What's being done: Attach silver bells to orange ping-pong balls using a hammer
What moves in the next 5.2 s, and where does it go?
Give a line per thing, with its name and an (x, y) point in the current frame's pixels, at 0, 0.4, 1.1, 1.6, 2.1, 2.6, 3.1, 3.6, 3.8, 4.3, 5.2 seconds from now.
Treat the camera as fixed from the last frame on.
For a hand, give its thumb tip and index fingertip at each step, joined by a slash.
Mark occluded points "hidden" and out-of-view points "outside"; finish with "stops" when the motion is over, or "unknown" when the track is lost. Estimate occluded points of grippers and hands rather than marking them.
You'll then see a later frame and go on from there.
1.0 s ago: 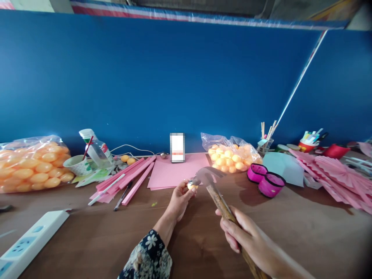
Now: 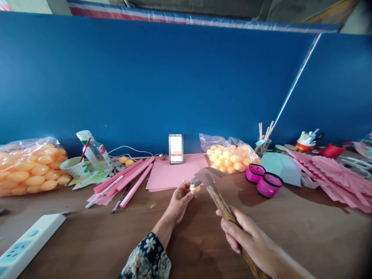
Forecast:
claw hammer with wooden handle: (227, 213) (228, 214) (259, 211) (257, 207) (260, 206) (264, 207) stops
orange ping-pong ball with silver decorations: (195, 188) (195, 187) (192, 184) (193, 185) (187, 181) (182, 181) (184, 180) (185, 180) (186, 181) (187, 180) (189, 180)
left hand: (195, 190)/(194, 181) (195, 189)/(195, 182) (194, 186)/(192, 182) (193, 186)/(192, 182) (187, 183)/(187, 180) (184, 181)/(181, 178) (185, 181)/(181, 174) (183, 180)/(182, 174) (186, 182)/(184, 175) (188, 182)/(184, 173) (190, 181)/(186, 173)
right hand: (226, 218)/(219, 212) (229, 216)/(221, 216) (264, 218)/(260, 213) (261, 212)/(259, 208) (262, 207)/(260, 199) (199, 187)/(195, 183) (195, 180)/(193, 183) (199, 184)/(196, 185) (198, 183)/(196, 187) (197, 184)/(195, 183) (199, 181)/(196, 183)

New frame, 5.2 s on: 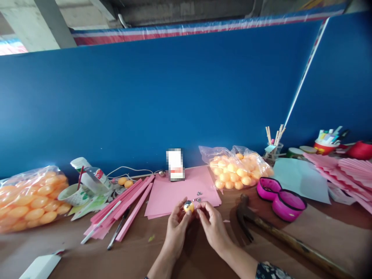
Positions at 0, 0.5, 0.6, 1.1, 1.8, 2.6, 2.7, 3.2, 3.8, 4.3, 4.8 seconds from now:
left hand: (190, 210)/(186, 197) (190, 213)/(186, 199) (191, 213)/(186, 199) (193, 214)/(188, 199) (195, 215)/(191, 201) (194, 215)/(190, 200) (195, 215)/(190, 200) (195, 215)/(190, 201) (195, 216)/(191, 202) stops

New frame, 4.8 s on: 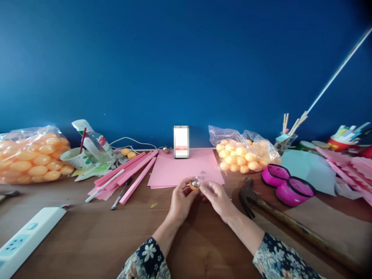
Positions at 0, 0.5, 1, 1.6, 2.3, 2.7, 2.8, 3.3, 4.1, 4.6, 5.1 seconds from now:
orange ping-pong ball with silver decorations: (195, 184) (194, 185) (195, 185) (195, 185) (198, 186) (196, 189) (196, 189) (196, 188) (190, 200) (191, 195) (193, 191)
small silver bell: (196, 183) (196, 183) (196, 184) (195, 184) (197, 184) (194, 188) (195, 188) (193, 186) hidden hidden (189, 190)
left hand: (199, 190)/(195, 179) (200, 190)/(195, 179) (200, 191)/(196, 179) (197, 188)/(194, 179) (194, 186)/(194, 176) (192, 183)/(198, 180) (192, 183)/(198, 180) (184, 181)/(196, 180) (180, 181)/(194, 181) (179, 179)/(195, 176) (184, 180)/(194, 176)
right hand: (200, 186)/(199, 190) (200, 186)/(200, 189) (201, 185)/(201, 185) (202, 187)/(202, 191) (201, 190)/(200, 179) (199, 194)/(198, 184) (199, 194)/(197, 185) (196, 196)/(197, 183) (191, 204)/(185, 199) (196, 202)/(190, 192) (196, 199)/(196, 186)

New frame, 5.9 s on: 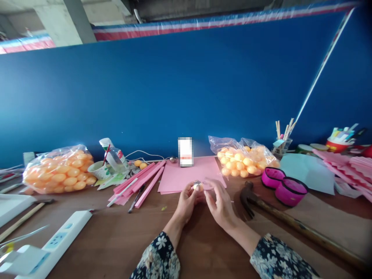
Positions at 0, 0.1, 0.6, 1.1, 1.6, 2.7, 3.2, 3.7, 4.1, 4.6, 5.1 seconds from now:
claw hammer with wooden handle: (285, 223) (285, 223) (285, 223) (267, 212) (242, 221) (235, 220) (229, 220) (232, 218) (234, 217) (231, 220) (234, 218)
orange ping-pong ball with silver decorations: (198, 188) (197, 189) (198, 192) (196, 191) (198, 191) (200, 193) (199, 193) (201, 194) stops
left hand: (199, 187)/(201, 183) (199, 188)/(201, 184) (200, 192)/(200, 186) (201, 194)/(197, 185) (203, 196)/(198, 184) (207, 199)/(206, 192) (207, 198)/(206, 196) (208, 199)/(205, 190) stops
right hand: (208, 192)/(205, 183) (208, 198)/(204, 187) (273, 215)/(268, 201) (272, 217)/(264, 205) (237, 222)/(233, 212) (224, 216)/(230, 223) (220, 215)/(226, 222) (220, 214)/(226, 221) (222, 212)/(229, 219) (221, 214)/(228, 221) (223, 215)/(230, 223)

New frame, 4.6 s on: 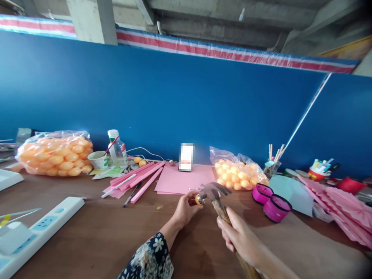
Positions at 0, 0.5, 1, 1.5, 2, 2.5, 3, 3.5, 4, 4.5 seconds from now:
claw hammer with wooden handle: (227, 222) (230, 220) (233, 219) (230, 219) (230, 220) (229, 221) (231, 221) (228, 220) (243, 218) (253, 223)
left hand: (204, 207)/(202, 193) (206, 205)/(203, 194) (205, 203)/(204, 194) (204, 202)/(204, 191) (206, 203)/(206, 197) (203, 199)/(204, 200) (206, 204)/(206, 194) (206, 206)/(204, 194) (203, 199)/(202, 193) (201, 197)/(201, 195)
right hand: (218, 216)/(223, 224) (220, 217)/(225, 225) (223, 215)/(227, 222) (221, 215)/(225, 222) (220, 215)/(225, 224) (220, 216)/(225, 224) (221, 216)/(226, 224) (219, 217)/(224, 224) (238, 218)/(235, 212) (250, 222)/(247, 213)

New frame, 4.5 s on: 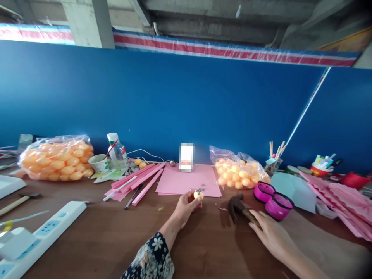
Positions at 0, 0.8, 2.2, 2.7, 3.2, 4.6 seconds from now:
claw hammer with wooden handle: (256, 222) (268, 236) stops
orange ping-pong ball with silver decorations: (199, 195) (200, 197) (214, 198) stops
left hand: (202, 197)/(202, 195) (205, 202)/(202, 192) (166, 181)/(168, 172) (160, 185)/(161, 175) (163, 182)/(163, 171) (194, 199)/(198, 188)
right hand: (253, 221)/(249, 212) (249, 217)/(248, 202) unknown

